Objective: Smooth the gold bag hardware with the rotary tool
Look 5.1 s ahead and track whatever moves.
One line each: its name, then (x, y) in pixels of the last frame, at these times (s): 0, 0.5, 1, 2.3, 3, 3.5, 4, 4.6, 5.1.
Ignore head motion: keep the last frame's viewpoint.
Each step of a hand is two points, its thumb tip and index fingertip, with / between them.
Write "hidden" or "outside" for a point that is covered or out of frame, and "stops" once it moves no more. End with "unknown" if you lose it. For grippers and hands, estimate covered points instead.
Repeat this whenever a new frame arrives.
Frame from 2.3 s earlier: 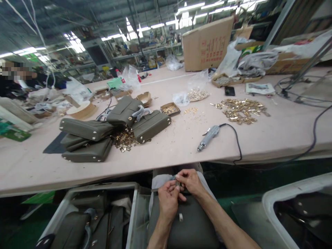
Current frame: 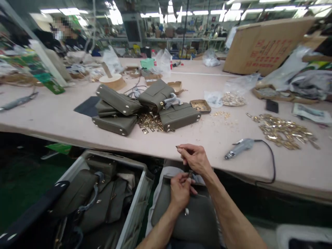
olive green handbag: (184, 211) (192, 211) (195, 213) (193, 215) (194, 215) stops
small gold hardware plate: (177, 147) (196, 174) (196, 175) (193, 173) (194, 175) (192, 180) stops
left hand: (192, 177)/(190, 176) (196, 177)/(193, 175) (195, 177)/(196, 172) (195, 179)/(195, 171) (195, 180)/(196, 175) (196, 182)/(193, 175) (196, 184)/(194, 176) (196, 185)/(192, 177) (195, 183)/(193, 179)
right hand: (179, 149)/(178, 147) (200, 172)/(198, 168) (199, 172)/(197, 170) (197, 176)/(195, 170) (196, 176)/(193, 171) (195, 175)/(192, 171) (196, 179)/(191, 174) stops

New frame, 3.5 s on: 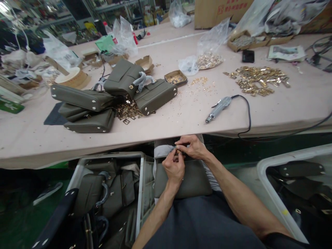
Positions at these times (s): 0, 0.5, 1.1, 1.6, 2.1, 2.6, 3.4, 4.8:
right hand: (178, 147)/(175, 144) (179, 150)/(175, 146) (178, 152)/(175, 150) (178, 151)/(175, 149) (179, 150)/(173, 147) (179, 151)/(175, 150) (181, 153)/(176, 151) (178, 152)/(173, 148)

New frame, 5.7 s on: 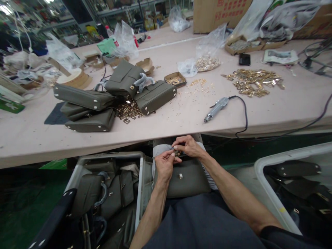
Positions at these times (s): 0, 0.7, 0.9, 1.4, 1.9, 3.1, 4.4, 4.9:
gray corded rotary tool: (217, 109) (217, 108) (217, 108) (227, 110) (234, 99) (225, 94) (227, 94) (228, 94)
olive green handbag: (182, 177) (182, 176) (182, 175) (181, 173) (180, 172) (181, 165) stops
small gold hardware plate: (177, 152) (176, 149) (177, 148) (177, 148) (176, 148) (176, 145) stops
left hand: (177, 153)/(176, 151) (177, 149)/(178, 150) (178, 148)/(180, 150) (178, 149)/(179, 150) (177, 149)/(178, 150) (178, 146)/(178, 147) stops
right hand: (175, 148)/(174, 148) (213, 107)/(221, 105) (210, 107)/(229, 102) (223, 101)/(225, 104) (233, 89)/(235, 92) (225, 84)/(226, 89) (224, 86)/(228, 89) (227, 85)/(229, 89)

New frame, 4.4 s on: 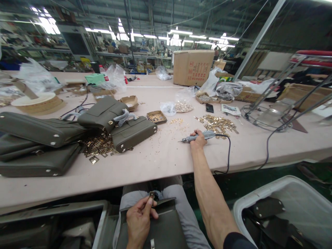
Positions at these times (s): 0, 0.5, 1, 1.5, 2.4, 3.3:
gray corded rotary tool: (200, 137) (200, 137) (198, 170) (181, 183) (168, 190) (205, 146)
olive green handbag: (155, 231) (156, 230) (158, 246) outside outside (157, 237)
right hand: (197, 129)/(200, 133) (199, 129)/(201, 133) (193, 160)/(197, 160) (169, 176)/(172, 177) (149, 197)/(153, 195) (199, 139)/(203, 140)

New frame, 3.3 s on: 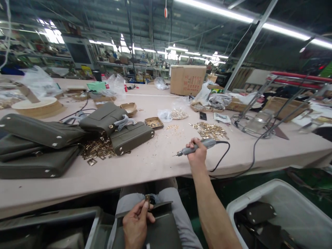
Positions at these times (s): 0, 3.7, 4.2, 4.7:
gray corded rotary tool: (197, 147) (197, 137) stops
olive green handbag: (153, 233) hidden hidden (160, 206)
small gold hardware plate: (147, 199) hidden hidden (149, 189)
right hand: (192, 140)/(195, 142) (195, 131)/(197, 134) stops

